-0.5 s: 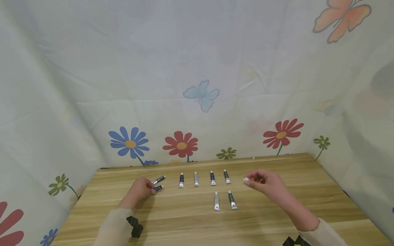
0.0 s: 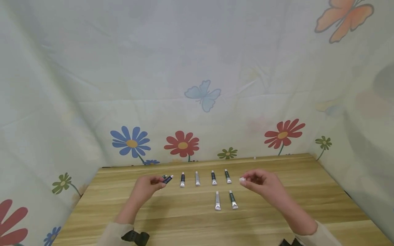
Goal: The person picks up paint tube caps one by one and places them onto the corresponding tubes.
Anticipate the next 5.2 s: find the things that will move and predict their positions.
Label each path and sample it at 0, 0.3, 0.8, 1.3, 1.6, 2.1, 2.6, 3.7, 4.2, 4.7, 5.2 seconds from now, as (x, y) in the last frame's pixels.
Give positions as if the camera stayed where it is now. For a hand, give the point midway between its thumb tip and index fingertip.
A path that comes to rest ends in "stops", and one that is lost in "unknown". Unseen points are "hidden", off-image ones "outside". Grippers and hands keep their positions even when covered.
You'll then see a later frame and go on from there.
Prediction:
dark blue paint tube: (167, 180) (178, 181) (194, 187) (205, 189) (206, 189) (207, 189) (208, 189) (208, 190) (209, 191) (209, 196) (201, 200)
small white cap: (242, 180) (238, 181) (226, 184) (218, 185) (215, 185) (215, 182) (216, 183) (216, 186) (215, 187) (213, 188) (203, 192)
left hand: (162, 182) (173, 183) (189, 188) (199, 189) (201, 190) (203, 189) (204, 189) (203, 191) (204, 192) (205, 198) (198, 203)
right hand: (236, 179) (233, 180) (220, 183) (212, 184) (209, 184) (210, 183) (209, 184) (211, 184) (210, 185) (207, 186) (220, 186)

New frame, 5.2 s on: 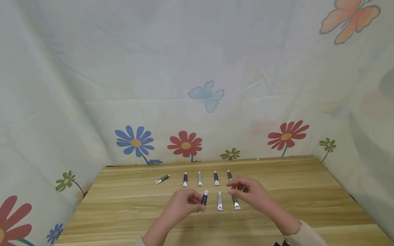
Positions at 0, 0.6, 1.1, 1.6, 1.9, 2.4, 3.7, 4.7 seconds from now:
left hand: (201, 203) (198, 204) (198, 203) (197, 203) (196, 203) (196, 203) (160, 175) (159, 177)
right hand: (223, 186) (241, 181) (250, 173) (253, 167) (253, 164) (255, 163) (253, 160) (252, 160)

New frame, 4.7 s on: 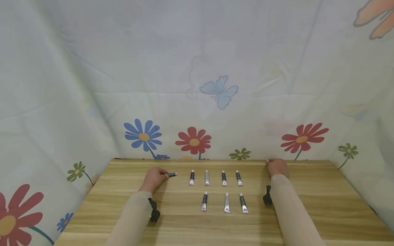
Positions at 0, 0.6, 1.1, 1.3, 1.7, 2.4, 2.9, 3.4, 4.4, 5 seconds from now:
dark green paint tube: (171, 175) (170, 175) (169, 174) (169, 171) (168, 166) (176, 169) (192, 179) (209, 189) (218, 193) (216, 192)
small white cap: (268, 161) (260, 159) (258, 153) (258, 151) (262, 152) (260, 165) (256, 174) (240, 183) (228, 188) (224, 186)
left hand: (165, 174) (166, 175) (164, 174) (164, 172) (163, 167) (171, 171) (186, 180) (203, 189) (212, 191) (211, 192)
right hand: (263, 161) (255, 159) (252, 152) (252, 150) (255, 151) (253, 164) (249, 172) (232, 181) (221, 186) (220, 181)

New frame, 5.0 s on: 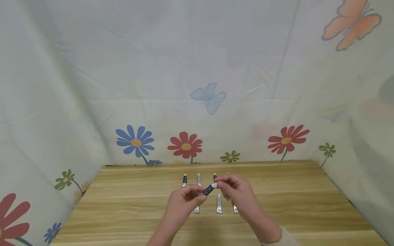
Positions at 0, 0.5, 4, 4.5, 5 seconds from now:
dark green paint tube: (207, 191) (206, 191) (184, 203) (187, 204) (192, 204)
left hand: (202, 192) (201, 192) (177, 205) (180, 205) (186, 205)
right hand: (211, 180) (226, 172) unknown

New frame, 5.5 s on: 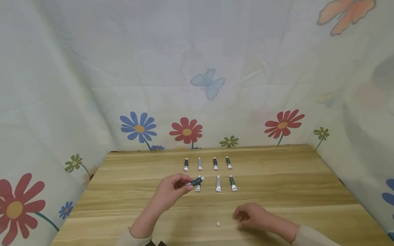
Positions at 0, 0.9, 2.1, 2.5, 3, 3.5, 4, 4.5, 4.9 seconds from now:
dark green paint tube: (196, 181) (195, 181) (205, 179) (205, 180) (208, 180) stops
small white cap: (218, 224) hidden (217, 174) (215, 177) (216, 176) stops
left hand: (190, 183) (190, 182) (200, 179) (200, 181) (203, 180) stops
right hand: (231, 220) (203, 235) (212, 173) stops

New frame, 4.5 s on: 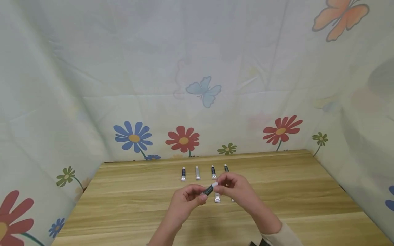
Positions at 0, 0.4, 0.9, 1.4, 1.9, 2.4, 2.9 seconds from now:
dark green paint tube: (208, 191) (208, 191) (208, 192) (209, 193) (208, 197) (182, 190) (180, 193)
small white cap: (215, 184) (216, 185) (215, 186) (215, 187) (210, 189) (183, 181) (180, 184)
left hand: (204, 190) (204, 191) (203, 192) (204, 193) (205, 199) (180, 192) (176, 194)
right hand: (210, 185) (210, 186) (209, 185) (210, 185) (206, 186) (224, 186) (236, 190)

